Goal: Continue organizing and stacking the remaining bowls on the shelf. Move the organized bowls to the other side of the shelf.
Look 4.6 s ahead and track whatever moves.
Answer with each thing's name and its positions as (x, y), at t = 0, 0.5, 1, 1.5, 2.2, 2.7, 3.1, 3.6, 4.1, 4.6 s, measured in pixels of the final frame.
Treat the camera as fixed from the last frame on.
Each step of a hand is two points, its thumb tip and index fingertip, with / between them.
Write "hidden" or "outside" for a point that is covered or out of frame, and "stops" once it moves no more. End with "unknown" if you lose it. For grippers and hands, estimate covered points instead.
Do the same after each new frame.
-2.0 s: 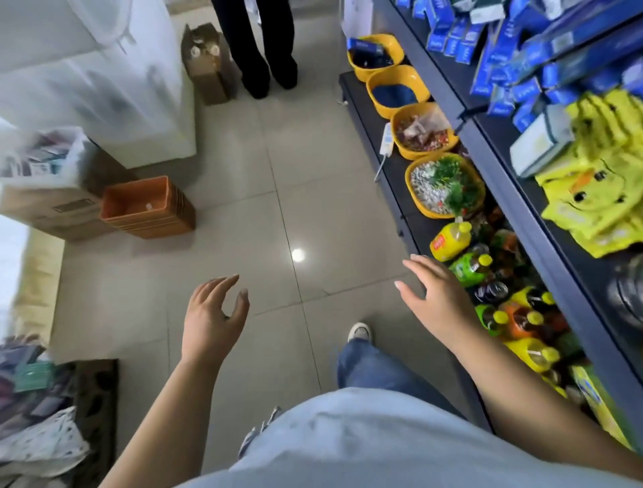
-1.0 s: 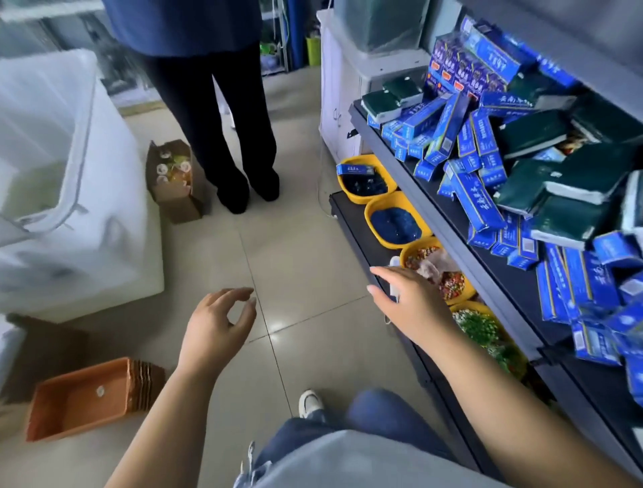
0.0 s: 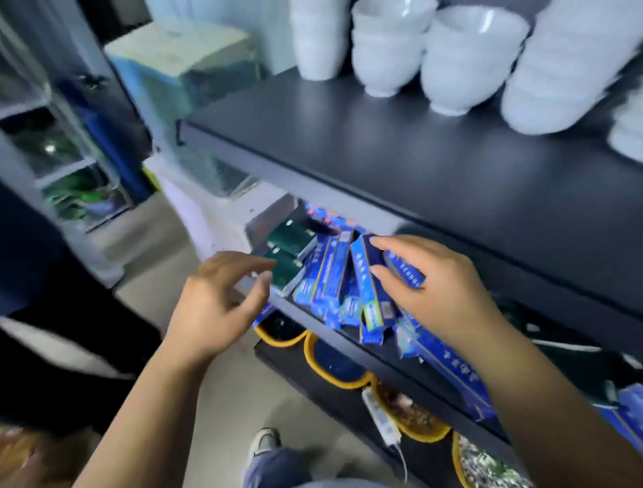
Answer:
left hand: (266, 271)/(270, 268) (351, 79)/(361, 91) (484, 50)/(491, 74) outside outside outside outside outside outside unknown
right hand: (376, 262)/(369, 241) (435, 84)/(454, 67) (598, 89)/(623, 66) outside outside outside outside unknown

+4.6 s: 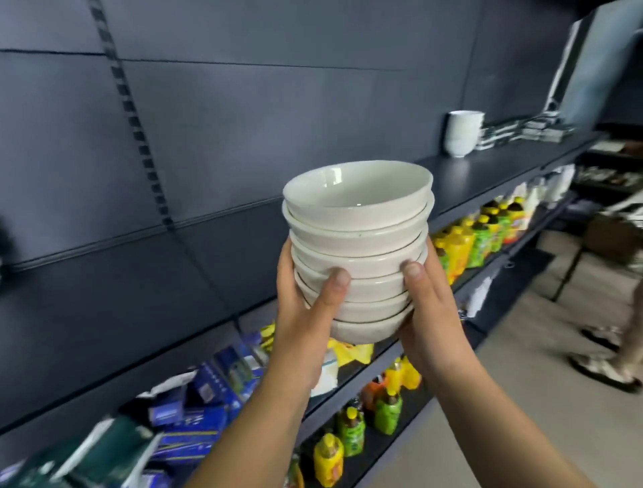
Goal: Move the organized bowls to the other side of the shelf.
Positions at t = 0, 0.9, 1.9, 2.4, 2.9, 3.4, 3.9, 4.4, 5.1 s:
stack of six cream bowls: (359, 252) (547, 161) (517, 135) (492, 138) (478, 143) (472, 149) (445, 147) (425, 144) (423, 143)
left hand: (358, 272)/(312, 221) (570, 162)/(525, 141) (557, 129)/(519, 120) (529, 130)/(493, 123) (509, 133)/(473, 133) (508, 145)/(467, 138) (482, 151)/(450, 144) (457, 149)/(436, 143) (456, 148)/(431, 142)
right hand: (392, 257)/(389, 213) (577, 155)/(563, 144) (556, 123)/(531, 120) (531, 125)/(506, 122) (519, 132)/(499, 125) (505, 149)/(492, 133) (481, 149)/(461, 142) (453, 147)/(445, 150) (452, 147)/(448, 148)

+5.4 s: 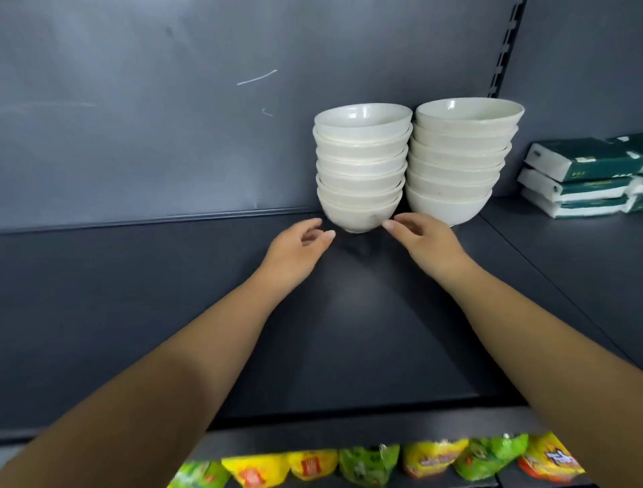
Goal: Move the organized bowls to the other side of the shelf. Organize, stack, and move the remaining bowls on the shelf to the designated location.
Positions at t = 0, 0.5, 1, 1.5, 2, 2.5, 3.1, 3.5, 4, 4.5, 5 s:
left hand: (333, 231)/(321, 213) outside unknown
right hand: (380, 218)/(383, 216) outside outside unknown

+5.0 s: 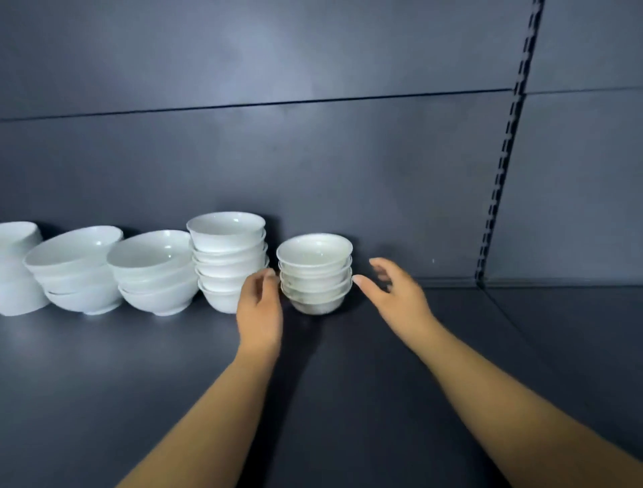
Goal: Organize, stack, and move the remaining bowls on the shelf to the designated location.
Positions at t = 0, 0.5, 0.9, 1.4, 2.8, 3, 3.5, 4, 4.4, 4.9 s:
stack of four small white bowls: (315, 273) (315, 275) (338, 292) (587, 425) hidden hidden outside outside outside outside
left hand: (274, 274)/(282, 272) (294, 250)/(291, 241) (320, 262)/(313, 255) (533, 356)/(531, 319) unknown
right hand: (352, 277)/(365, 255) (335, 247)/(332, 238) (354, 274)/(355, 255) outside unknown

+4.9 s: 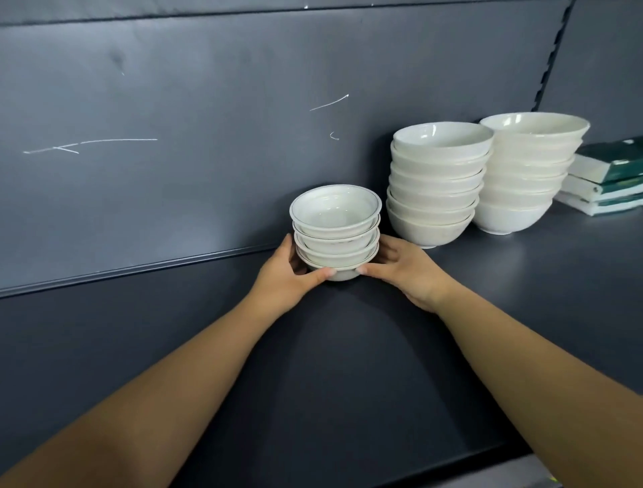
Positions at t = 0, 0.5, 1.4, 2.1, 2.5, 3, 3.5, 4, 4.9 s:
stack of four small white bowls: (337, 231) (347, 218) stops
left hand: (333, 272)/(316, 230) (346, 254)/(332, 222) (281, 285)/(289, 288) unknown
right hand: (354, 273)/(353, 239) (362, 252)/(368, 230) (351, 274)/(356, 261) unknown

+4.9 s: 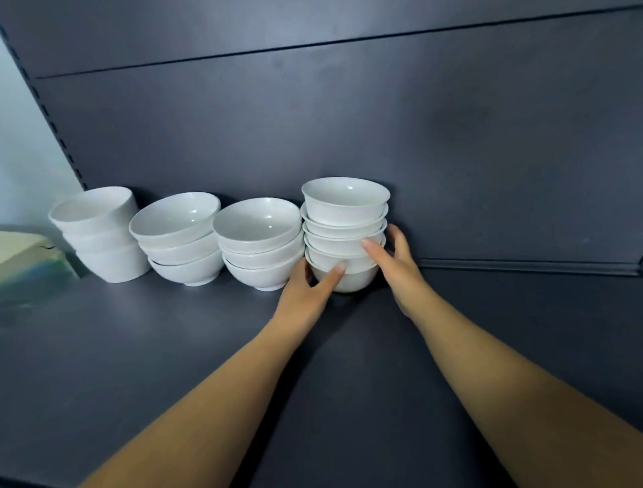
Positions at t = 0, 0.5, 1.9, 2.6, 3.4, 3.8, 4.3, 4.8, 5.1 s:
stack of five flared white bowls: (345, 234) (358, 247) (459, 302) hidden hidden hidden hidden hidden hidden
left hand: (351, 262)/(333, 248) (355, 275)/(334, 260) (458, 401)/(430, 262) unknown
right hand: (355, 241)/(379, 222) (354, 264)/(373, 235) (447, 335)/(488, 259) unknown

